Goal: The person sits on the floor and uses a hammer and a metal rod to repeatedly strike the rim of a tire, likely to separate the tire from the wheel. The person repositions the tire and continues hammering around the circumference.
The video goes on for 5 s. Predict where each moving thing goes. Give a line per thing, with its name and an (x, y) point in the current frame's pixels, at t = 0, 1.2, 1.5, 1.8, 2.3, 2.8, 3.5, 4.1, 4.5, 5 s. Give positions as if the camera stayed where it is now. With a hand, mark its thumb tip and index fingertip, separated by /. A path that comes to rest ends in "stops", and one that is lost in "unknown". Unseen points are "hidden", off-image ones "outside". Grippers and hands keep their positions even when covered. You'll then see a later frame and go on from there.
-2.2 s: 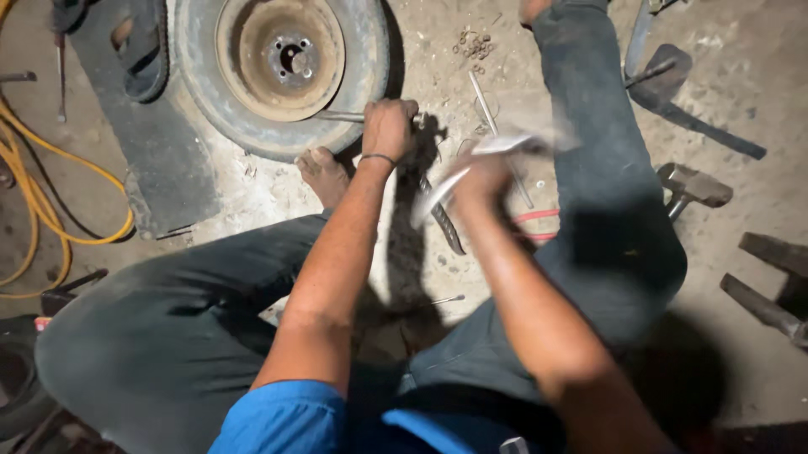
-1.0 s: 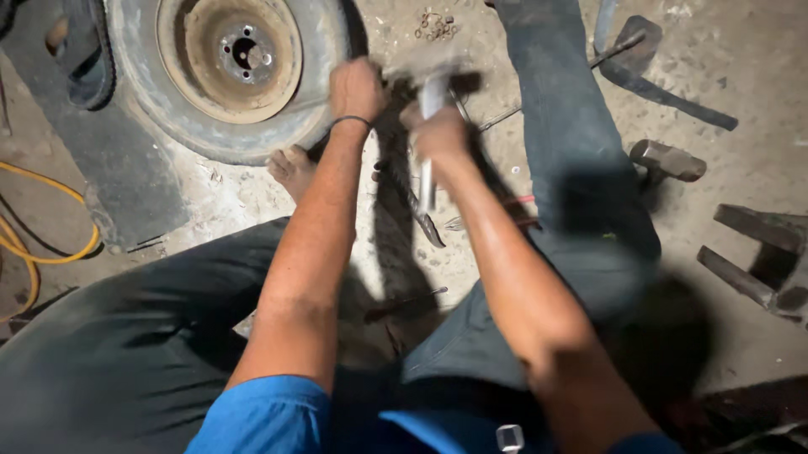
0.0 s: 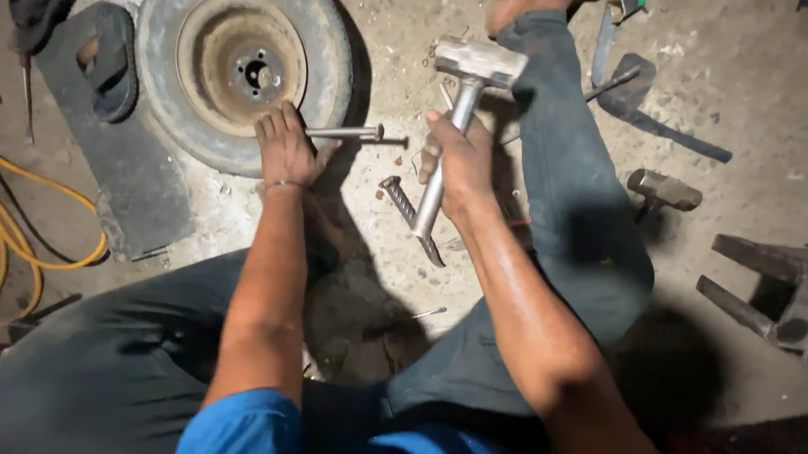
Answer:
steel-handled sledge hammer: (462, 111) (660, 102) (466, 121) (601, 123) (436, 128) (716, 103) (453, 158) (473, 100) (654, 90) (666, 85)
smooth metal rod with flat head: (328, 132) (347, 109) (333, 124) (334, 125) (323, 128) (360, 108) (349, 121) (346, 99) (346, 98) (335, 102)
left hand: (338, 144)/(283, 103) (394, 111)/(382, 102) (387, 123)/(371, 126) (384, 131)/(374, 125) (329, 146)/(267, 109) (402, 101)/(392, 97) (389, 127)/(383, 120) (353, 118)/(293, 92) (391, 97)/(382, 89) (385, 109)/(373, 98)
right hand: (433, 114)/(445, 125) (657, 48)/(649, 51) (458, 119)/(459, 124) (591, 75)/(582, 78) (417, 124)/(416, 131) (741, 54)/(733, 67) (436, 127)/(442, 135) (447, 112)/(456, 118) (670, 49)/(624, 75) (706, 41)/(686, 46)

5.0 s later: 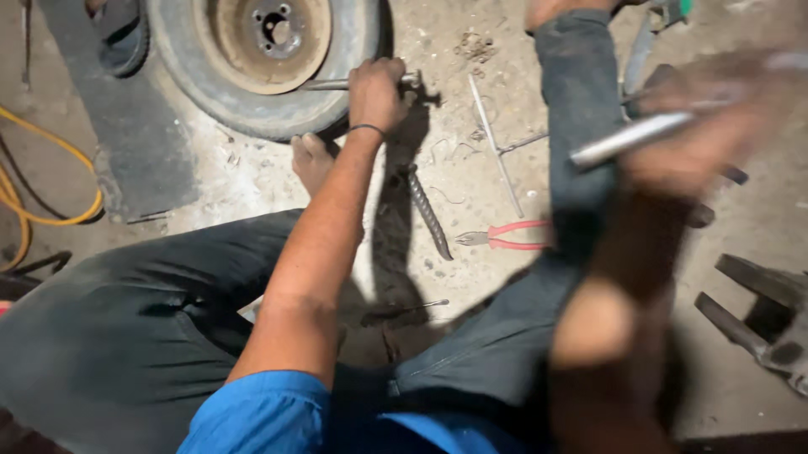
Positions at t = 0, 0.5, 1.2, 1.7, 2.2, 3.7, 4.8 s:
steel-handled sledge hammer: (713, 103) (446, 123) (735, 121) (691, 110) (453, 129) (437, 138) (469, 137)
smooth metal rod with flat head: (360, 82) (342, 90) (374, 95) (359, 113) (346, 116) (348, 109) (360, 110)
small tire on rusty rim: (265, 28) (262, 26) (274, 53) (274, 53) (269, 49) (275, 40) (275, 40)
left hand: (410, 95)/(399, 81) (346, 100)/(328, 57) (427, 98)/(413, 83) (410, 124)/(399, 119) (354, 134)/(305, 87) (370, 103)/(378, 71) (418, 113)/(405, 111)
right hand: (763, 63)/(740, 66) (430, 125)/(437, 132) (760, 80)/(729, 90) (719, 63)/(700, 67) (438, 124)/(441, 136) (418, 140)/(421, 148) (456, 135)/(460, 144)

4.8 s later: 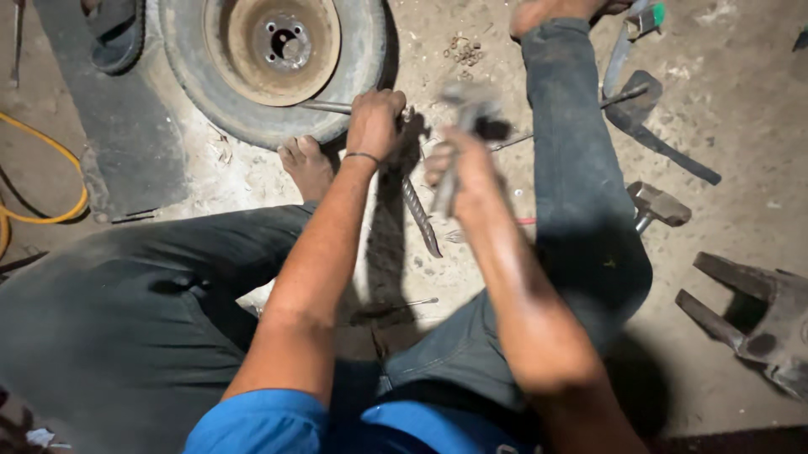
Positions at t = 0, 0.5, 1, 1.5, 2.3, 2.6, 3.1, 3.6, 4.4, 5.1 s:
steel-handled sledge hammer: (460, 136) (422, 145) (594, 93) (444, 144) (453, 137) (514, 109) (677, 122) (627, 107) (494, 115) (463, 129)
smooth metal rod with flat head: (353, 110) (339, 112) (388, 68) (371, 100) (354, 112) (368, 107) (396, 101) (383, 110) (371, 120) (384, 88)
small tire on rusty rim: (274, 40) (274, 40) (286, 45) (283, 43) (284, 46) (284, 44) (296, 40) (296, 40) (288, 35) (294, 23)
left hand: (410, 114)/(397, 112) (379, 114)/(381, 96) (393, 94)/(338, 57) (416, 116)/(400, 84) (356, 133)/(334, 82) (371, 125)/(318, 76) (431, 102)/(426, 86) (409, 118)/(412, 104) (366, 142)/(327, 79) (435, 87)/(430, 81)
right hand: (447, 134)/(451, 142) (401, 147)/(408, 153) (580, 85)/(572, 95) (429, 136)/(436, 140) (443, 134)/(443, 139) (500, 92)/(502, 103) (684, 81)/(656, 98) (609, 74)/(597, 89) (480, 101)/(480, 111) (457, 120)/(464, 122)

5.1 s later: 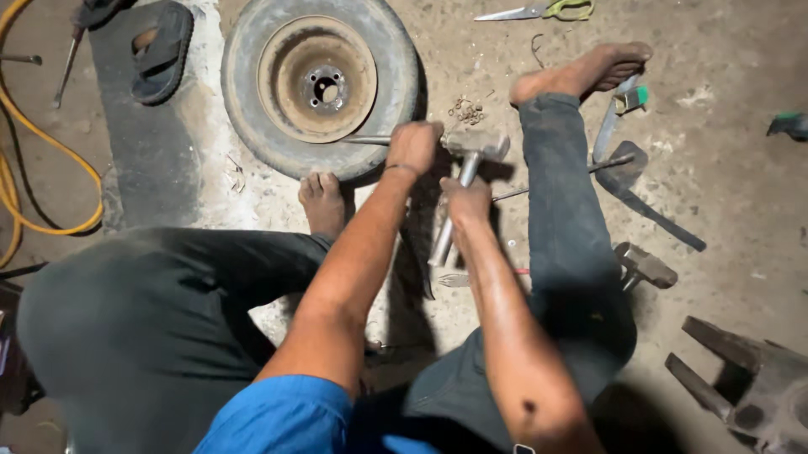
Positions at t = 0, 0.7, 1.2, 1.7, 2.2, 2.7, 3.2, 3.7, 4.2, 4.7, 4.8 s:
steel-handled sledge hammer: (463, 183) (453, 188) (497, 156) (673, 184) (673, 188) (476, 181) (525, 166) (463, 183) (477, 205) (497, 167) (503, 165)
smooth metal rod with flat head: (394, 140) (379, 152) (391, 146) (410, 141) (393, 148) (375, 159) (420, 89) (392, 141) (393, 145) (376, 157) (385, 156)
small tire on rusty rim: (319, 81) (319, 81) (314, 97) (319, 90) (319, 90) (319, 86) (324, 86) (320, 83) stops
left hand: (441, 142)/(436, 137) (414, 167)/(420, 149) (390, 168)/(345, 124) (437, 149)/(432, 136) (423, 157)/(426, 143) (372, 173)/(355, 120) (422, 104)/(377, 72) (443, 144)/(434, 140) (426, 161)/(425, 156) (369, 176)/(338, 117) (383, 171)/(346, 119)
right hand: (459, 174)/(465, 177) (432, 182)/(438, 189) (484, 147)/(487, 155) (674, 149)/(666, 154) (683, 153)/(675, 163) (461, 174)/(466, 180) (499, 163)/(504, 175) (451, 187)/(454, 190) (471, 177)/(472, 188) (478, 160)/(480, 166) (485, 161)/(487, 166)

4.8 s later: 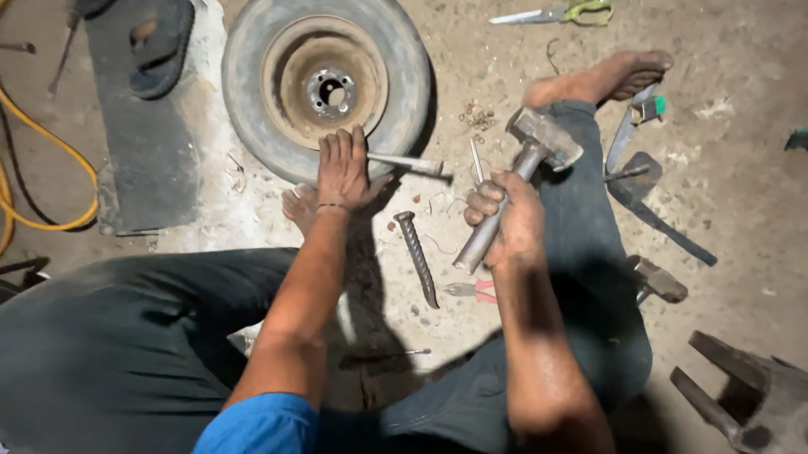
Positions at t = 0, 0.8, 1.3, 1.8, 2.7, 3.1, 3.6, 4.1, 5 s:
steel-handled sledge hammer: (518, 177) (493, 195) (456, 212) (549, 183) (560, 191) (588, 193) (528, 201) (708, 231) (495, 219)
smooth metal rod with flat head: (394, 161) (411, 159) (392, 167) (363, 195) (449, 310) stops
small tire on rusty rim: (326, 83) (340, 93) stops
ribbed rebar chisel: (418, 260) (418, 260) (418, 260) (418, 260) (450, 213) (451, 148) (431, 125) (425, 117) (398, 179)
left hand: (390, 176)/(354, 122) (442, 170)/(435, 165) (430, 182)/(432, 176) (394, 226)/(387, 225) (457, 214)/(450, 203) (490, 163)/(493, 152) (475, 112)/(455, 112) (474, 107)/(453, 110) (434, 183)/(443, 172)
right hand: (499, 172)/(501, 177) (474, 193)/(478, 196) (436, 202)/(442, 208) (541, 163)/(542, 178) (560, 166)/(560, 186) (588, 162)/(584, 188) (489, 175)/(497, 189) (618, 203)/(621, 228) (458, 229)/(481, 249)

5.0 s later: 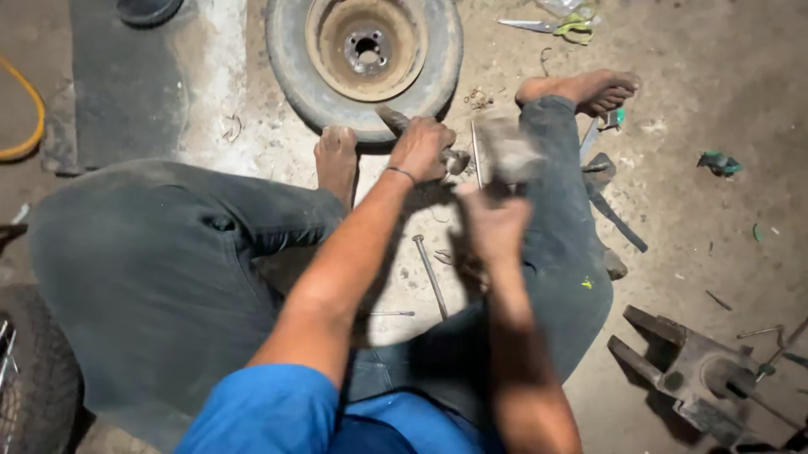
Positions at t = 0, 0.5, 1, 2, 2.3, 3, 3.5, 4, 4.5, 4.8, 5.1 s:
steel-handled sledge hammer: (499, 183) (466, 196) (456, 153) (717, 256) (511, 202) (484, 191) (489, 168) (501, 171) (759, 303) (494, 207) (706, 304)
small tire on rusty rim: (366, 45) (366, 45) (362, 43) (384, 63) stops
ribbed rebar chisel: (420, 136) (394, 130) (403, 131) (453, 126) (449, 136) (429, 151) (435, 144) (458, 134) (454, 121) (447, 139) (432, 139)
left hand: (439, 153)/(449, 143) (410, 148)/(413, 138) (349, 148)/(354, 92) (463, 136)/(472, 120) (460, 152)/(467, 134) (428, 163)/(439, 143) (374, 170)/(372, 107) (466, 152)/(473, 127) (477, 132)/(470, 125) (462, 154)/(466, 148) (447, 149)/(449, 141)
right hand: (466, 190)/(482, 211) (439, 183)/(440, 194) (435, 150)/(434, 151) (759, 267)/(728, 253) (479, 198)/(486, 204) (479, 186)/(459, 191) (474, 159)/(466, 169) (486, 158)/(480, 166) (802, 318)/(792, 297) (465, 203)/(473, 217) (726, 276)/(688, 283)

